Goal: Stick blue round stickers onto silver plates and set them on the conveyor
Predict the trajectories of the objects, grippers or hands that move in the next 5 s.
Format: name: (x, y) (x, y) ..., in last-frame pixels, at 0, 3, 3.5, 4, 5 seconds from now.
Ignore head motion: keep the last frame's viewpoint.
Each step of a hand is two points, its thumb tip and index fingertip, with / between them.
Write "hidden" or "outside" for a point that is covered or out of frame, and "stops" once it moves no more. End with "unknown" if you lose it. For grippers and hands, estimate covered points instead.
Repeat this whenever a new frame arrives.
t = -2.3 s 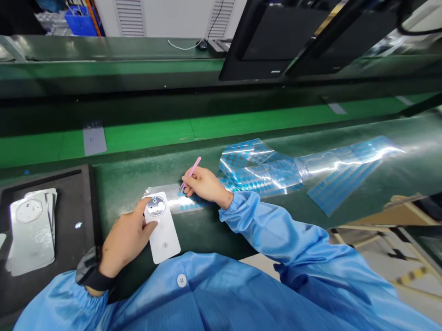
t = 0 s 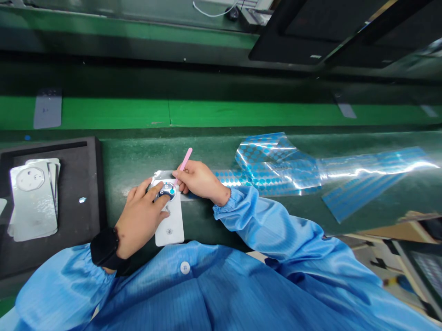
pink tweezers: (184, 165) hidden hidden (244, 102) (207, 164)
silver phone back plate: (170, 215) (43, 85) stops
silver phone back plate: (48, 109) outside outside outside (154, 207)
left hand: (164, 210)/(169, 198) outside outside outside (152, 213)/(147, 207)

